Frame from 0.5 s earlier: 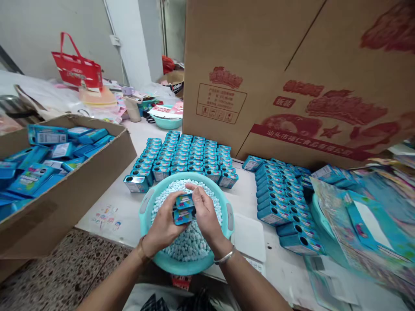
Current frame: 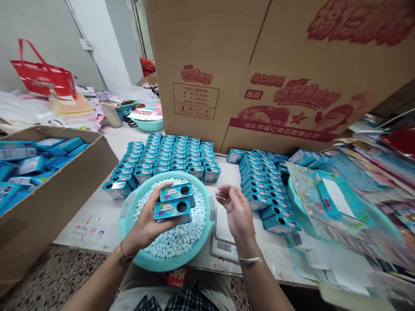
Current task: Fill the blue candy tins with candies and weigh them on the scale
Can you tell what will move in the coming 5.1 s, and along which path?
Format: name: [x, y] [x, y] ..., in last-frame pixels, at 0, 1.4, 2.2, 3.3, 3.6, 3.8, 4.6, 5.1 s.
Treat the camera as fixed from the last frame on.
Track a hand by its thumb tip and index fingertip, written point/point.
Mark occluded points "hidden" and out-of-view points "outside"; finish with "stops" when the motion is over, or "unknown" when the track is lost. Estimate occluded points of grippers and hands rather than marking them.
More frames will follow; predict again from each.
blue candy tin: [176, 192] [238, 215] [238, 215] [238, 215] [238, 215] [238, 215] [243, 213] [243, 214]
blue candy tin: [172, 210] hidden [147, 212] [152, 215] [173, 220] stops
handful of pale blue candies: hidden hidden [177, 212] [221, 204] [271, 209] [266, 209] [264, 203] [274, 204]
right hand: [231, 188]/[224, 187] [221, 219]/[213, 212] [181, 196]/[178, 197] [223, 190]/[221, 194] [279, 193]/[274, 198] [274, 193]/[270, 198] [272, 189]/[266, 194] [280, 192]/[276, 196]

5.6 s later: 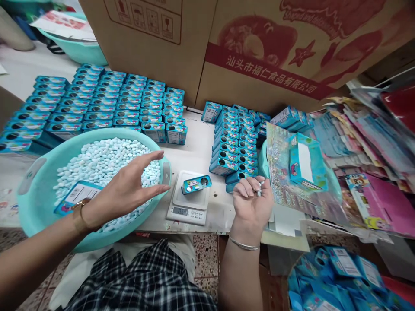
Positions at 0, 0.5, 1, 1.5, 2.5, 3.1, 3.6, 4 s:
blue candy tin: [196, 185] [200, 184] [200, 183] [200, 184] [200, 186] [221, 185] [214, 187] [210, 185]
handful of pale blue candies: [259, 189] [253, 190] [249, 193] [243, 194] [232, 194] [227, 186] [226, 190] [223, 189]
left hand: [170, 187]/[165, 154] [189, 191]/[203, 182] [192, 191]/[197, 194] [241, 192]/[248, 184] [193, 190]/[202, 181] [212, 189]/[224, 186] [208, 191]/[225, 185] [205, 190]/[217, 186]
right hand: [267, 177]/[264, 183] [262, 178]/[258, 185] [258, 182]/[253, 189] [242, 182]/[244, 184] [241, 187]/[239, 187] [233, 178]/[234, 179] [232, 180]/[233, 180] [230, 179]/[230, 181]

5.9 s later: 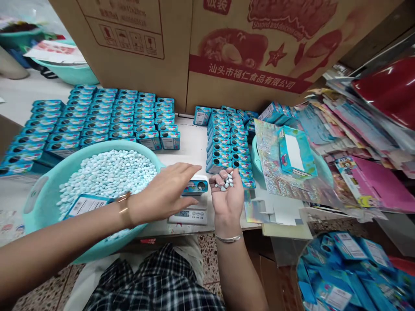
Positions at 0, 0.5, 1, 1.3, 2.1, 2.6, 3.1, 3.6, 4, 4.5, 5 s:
blue candy tin: [195, 187] [197, 187] [192, 188] [192, 188] [195, 187] [200, 188] [214, 183] [200, 183] [195, 186] stops
handful of pale blue candies: [227, 182] [220, 180] [256, 198] [251, 197] [232, 194] [225, 193] [225, 188] [233, 192] [241, 201] [241, 204] [223, 191]
left hand: [196, 198]/[204, 169] [198, 195]/[200, 181] [181, 186]/[182, 153] [190, 196]/[193, 165] [189, 200]/[194, 178] [189, 190]/[194, 187] [204, 185]/[209, 185] [195, 189]/[198, 179] [187, 182]/[185, 151] [176, 190]/[179, 167] [188, 195]/[192, 174]
right hand: [236, 168]/[231, 172] [229, 165]/[223, 171] [262, 187]/[262, 191] [256, 182]/[255, 189] [240, 179]/[235, 184] [233, 181]/[229, 184] [232, 176]/[229, 178] [240, 179]/[237, 182] [246, 186]/[244, 191] [244, 187]/[241, 188] [210, 183]/[205, 183]

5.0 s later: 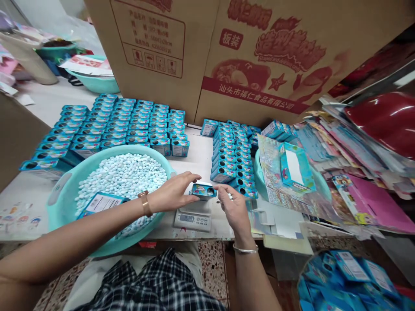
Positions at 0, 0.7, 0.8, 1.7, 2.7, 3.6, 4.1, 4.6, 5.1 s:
blue candy tin: [204, 191] [204, 191] [204, 191] [204, 191] [204, 191] [211, 195] [222, 192] [205, 191] [204, 191]
handful of pale blue candies: [230, 197] [235, 195] [237, 195] [232, 196] [248, 212] [231, 209] [228, 202] [248, 216] [250, 218]
left hand: [199, 199]/[202, 179] [195, 196]/[198, 177] [195, 195]/[198, 177] [194, 197]/[197, 178] [205, 198]/[208, 179] [204, 197]/[215, 192] [213, 195]/[224, 190] [202, 199]/[205, 169] [177, 178]/[174, 155]
right hand: [219, 188]/[214, 188] [226, 186]/[219, 184] [228, 186]/[222, 184] [222, 187]/[217, 182] [251, 197]/[246, 199] [237, 197]/[236, 198] [233, 192]/[235, 192] [254, 202]/[250, 205] [258, 204]/[253, 205]

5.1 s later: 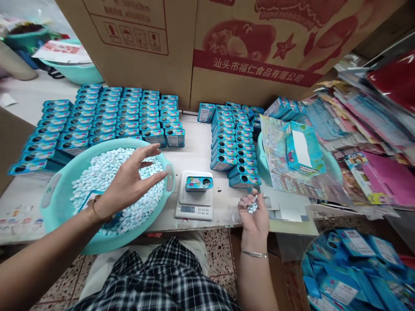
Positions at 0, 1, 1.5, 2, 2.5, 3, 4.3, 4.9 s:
blue candy tin: [199, 183] [197, 142] [204, 116] stops
blue candy tin: [97, 207] [97, 207] [97, 207] [97, 207] [96, 215] [185, 184] [200, 185] [200, 183]
handful of pale blue candies: [252, 206] [256, 211] [252, 213] [247, 215] [217, 215] [238, 212] [236, 184] [209, 168]
left hand: [168, 172]/[162, 147] [203, 135]/[199, 130] [212, 101]/[208, 104] [139, 136]/[147, 125] [87, 231]/[108, 187] [192, 205]/[182, 152] [142, 206]/[135, 175] [208, 202]/[203, 162]

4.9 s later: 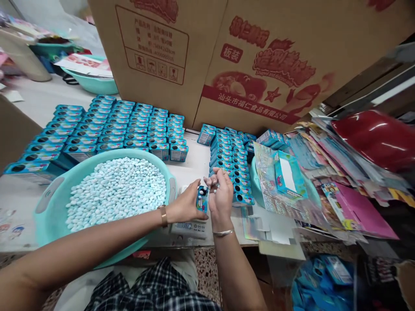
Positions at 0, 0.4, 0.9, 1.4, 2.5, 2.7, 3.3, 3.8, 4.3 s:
handful of pale blue candies: [213, 185] [221, 184] [218, 186] [250, 200] [220, 185] [229, 190] [253, 214] [244, 210] hidden
left hand: [209, 218]/[206, 179] [208, 219]/[200, 180] [205, 215]/[198, 181] [189, 192]/[187, 165] [209, 205]/[200, 171] [205, 200]/[197, 170] [202, 197]/[207, 179] [206, 196]/[208, 196] [192, 177]/[193, 171]
right hand: [221, 169]/[216, 170] [226, 169]/[223, 171] [223, 173]/[220, 173] [253, 188]/[253, 189] [227, 175]/[223, 177] [235, 177]/[232, 179] [257, 200]/[255, 203] [249, 196]/[247, 198] [218, 186]/[212, 185]

